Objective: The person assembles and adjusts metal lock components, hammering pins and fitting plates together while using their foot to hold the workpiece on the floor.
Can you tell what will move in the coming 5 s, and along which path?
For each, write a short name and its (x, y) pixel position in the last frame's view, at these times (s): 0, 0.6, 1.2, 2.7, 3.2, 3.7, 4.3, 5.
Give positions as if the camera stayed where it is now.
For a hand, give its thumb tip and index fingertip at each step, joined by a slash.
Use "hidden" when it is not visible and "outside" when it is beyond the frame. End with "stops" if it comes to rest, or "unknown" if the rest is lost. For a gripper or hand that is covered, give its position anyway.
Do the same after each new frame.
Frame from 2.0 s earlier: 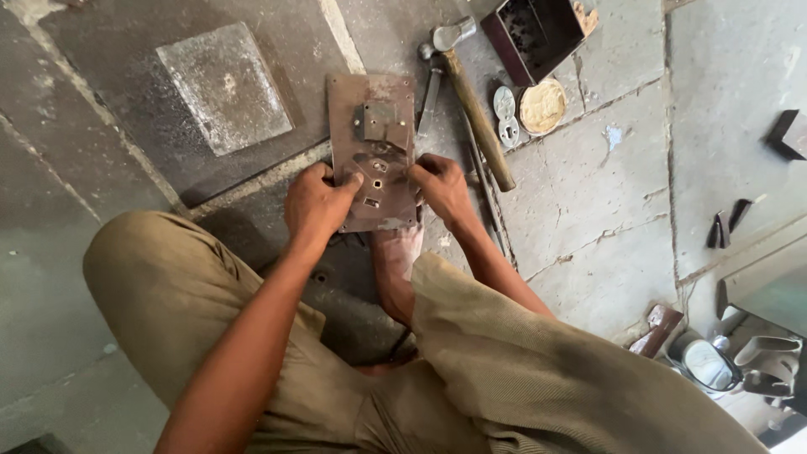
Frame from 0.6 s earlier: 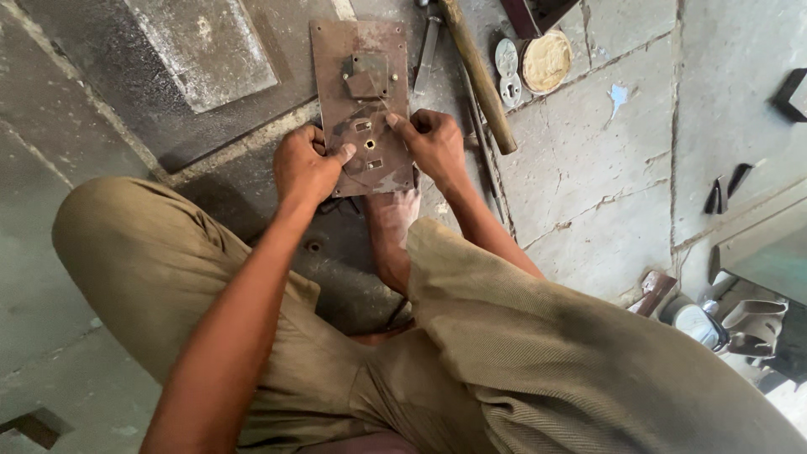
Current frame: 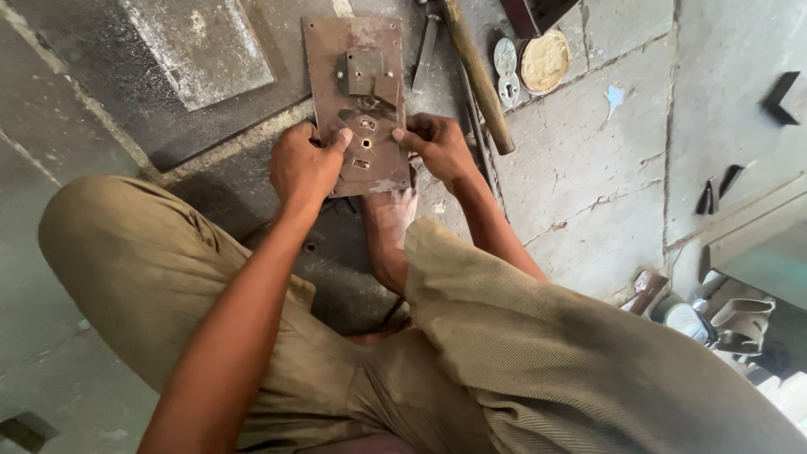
large rectangular lock base plate: (357, 106) (355, 105) (357, 105) (372, 124) stops
octagonal slotted metal plate with tab: (366, 143) (363, 143) (362, 144) (250, 4) (244, 48) stops
wooden-handled ball-peen hammer: (472, 63) (472, 63) (472, 63) (472, 63) (472, 63) (477, 49) (752, 94) (802, 93)
short steel chisel: (424, 53) (424, 53) (424, 53) (444, 48) (403, 109) (177, 3) (222, 8) (213, 10)
left hand: (349, 139)/(321, 150) (349, 144)/(323, 148) (348, 133)/(320, 147) (250, 71)/(236, 26) (363, 111)/(332, 93) (193, 16)/outside (221, 31)/(202, 8) (215, 35)/(198, 14)
right hand: (391, 130)/(395, 133) (389, 127)/(399, 138) (393, 137)/(395, 139) (442, 54)/(465, 48) (440, 67)/(445, 52) (475, 61)/(485, 52) (586, 61)/(620, 62) outside

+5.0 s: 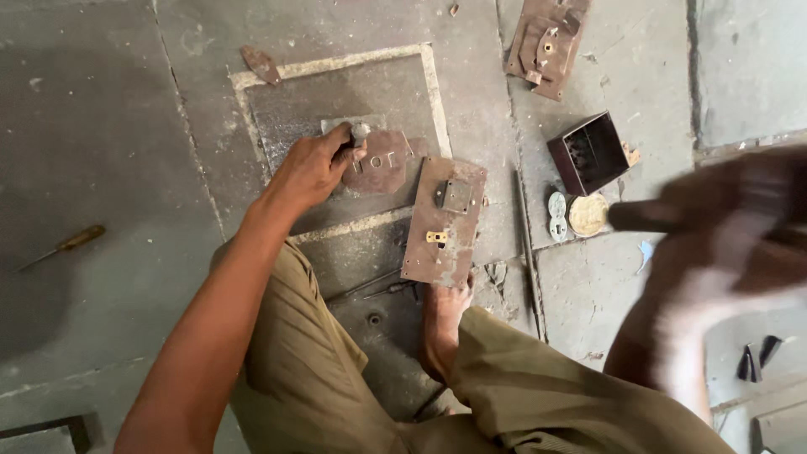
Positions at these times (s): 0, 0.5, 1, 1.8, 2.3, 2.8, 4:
wooden-handled ball-peen hammer: (719, 217) (451, 158) (423, 153) (445, 154) (722, 105) (429, 167) (414, 181)
short steel chisel: (357, 136) (350, 137) (351, 138) (330, 132) (338, 138) (320, 166) (354, 272)
left hand: (362, 150)/(354, 138) (358, 151)/(347, 137) (354, 154)/(351, 143) (351, 146)/(342, 134) (354, 150)/(342, 142) (345, 179)/(331, 175) (352, 164)/(342, 164)
right hand: (691, 158)/(685, 163) (462, 196)/(481, 188) (446, 192)/(463, 182) (459, 195)/(476, 185) (588, 143)/(622, 135) (440, 204)/(453, 175) (428, 218)/(428, 165)

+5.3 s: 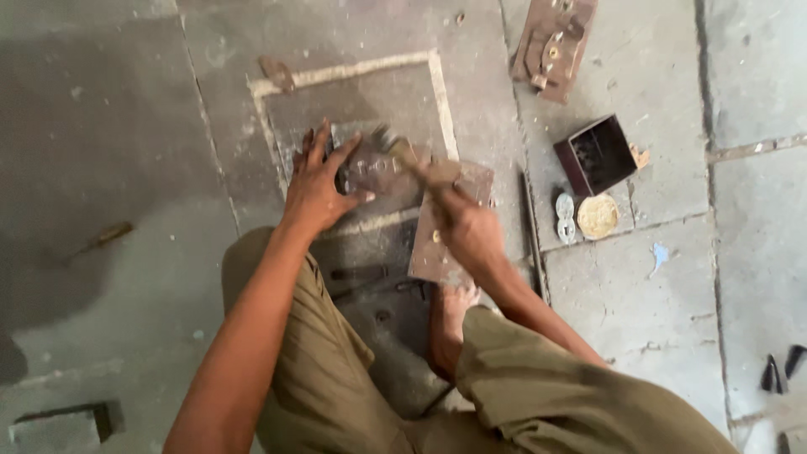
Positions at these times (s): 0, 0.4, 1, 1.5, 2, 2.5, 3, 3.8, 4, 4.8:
octagonal slotted metal plate with tab: (377, 166) (397, 175) (500, 211) (480, 229) (454, 240) (451, 238) (450, 240) (448, 237) stops
wooden-handled ball-peen hammer: (419, 170) (532, 180) stops
left hand: (369, 206)/(353, 139) (398, 196)/(388, 172) (445, 236)/(444, 226) (435, 237)/(432, 225) (435, 230)/(417, 211) (433, 231)/(412, 227) (435, 232)/(414, 233) (434, 233)/(416, 235) (433, 232)/(413, 234) (431, 227)/(410, 232)
right hand: (434, 204)/(431, 177) (529, 206)/(536, 176) (526, 213)/(524, 203) (506, 228)/(504, 217) (476, 239)/(489, 225) (469, 235)/(471, 242) (472, 234)/(473, 244) (467, 227)/(472, 245) (468, 231)/(468, 238) (466, 233)/(464, 236)

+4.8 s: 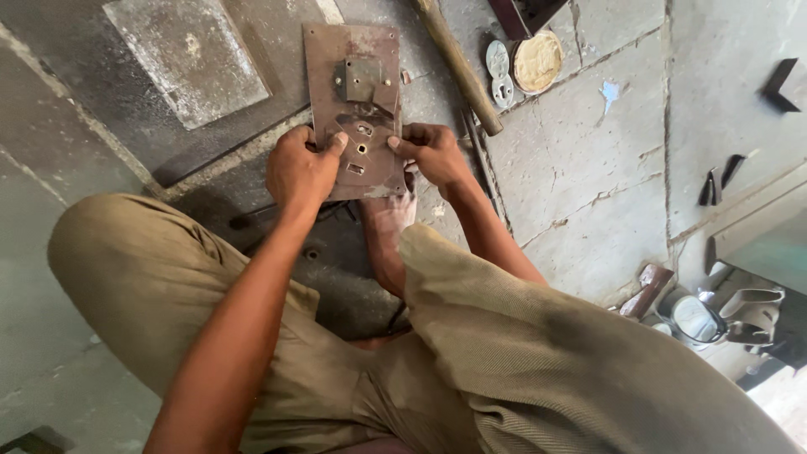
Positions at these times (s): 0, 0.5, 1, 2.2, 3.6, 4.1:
large rectangular lock base plate: (354, 111) (354, 110) (356, 114) (355, 114) (359, 139) (322, 139)
left hand: (345, 140)/(320, 152) (345, 148)/(323, 152) (346, 150)/(325, 150) (346, 145)/(324, 144) (335, 117)/(339, 116) (289, 117)/(301, 119)
right hand: (389, 138)/(389, 142) (390, 130)/(396, 145) (388, 133)/(393, 143) (395, 142)/(395, 145) (384, 146)/(370, 143) (359, 167)/(383, 103)

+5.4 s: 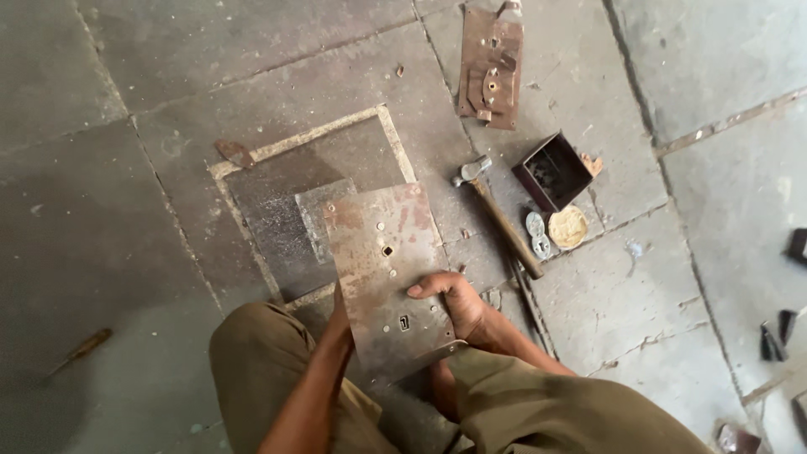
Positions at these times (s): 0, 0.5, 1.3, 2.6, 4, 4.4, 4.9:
large rectangular lock base plate: (391, 280) (392, 283) (403, 272) (401, 275) stops
left hand: (356, 258)/(385, 256) (360, 257)/(384, 260) (384, 252)/(392, 256) (385, 253)/(391, 258) (351, 249)/(383, 247) (389, 257)/(394, 257) (376, 260)/(388, 251)
right hand: (418, 291)/(397, 291) (417, 294)/(399, 290) (426, 283)/(406, 271) (421, 286)/(405, 276) (429, 295)/(410, 277) (429, 286)/(408, 270) (433, 294)/(412, 280)

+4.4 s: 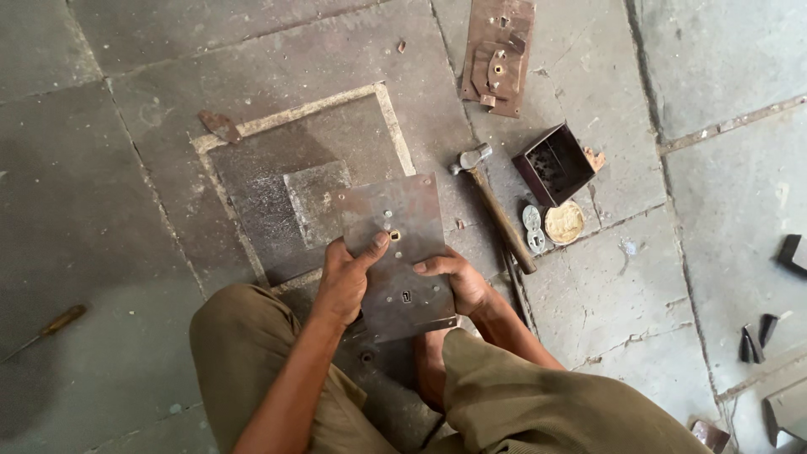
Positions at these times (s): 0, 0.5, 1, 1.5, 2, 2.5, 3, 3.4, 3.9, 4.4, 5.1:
left hand: (383, 238)/(388, 239) (369, 241)/(382, 233) (375, 248)/(381, 230) (375, 247)/(382, 231) (360, 250)/(372, 225) (362, 233)/(380, 224) (374, 232)/(382, 241) (377, 229)/(386, 230) (380, 233)/(384, 234) (382, 236)/(389, 236) (368, 241)/(381, 229)
right hand: (423, 270)/(401, 253) (426, 278)/(405, 263) (419, 281)/(396, 260) (419, 281)/(396, 262) (419, 278)/(397, 258) (420, 278)/(400, 263) (414, 271)/(394, 252) (414, 264)/(398, 250) (413, 263)/(413, 242) (412, 269)/(397, 247) (413, 287)/(402, 264)

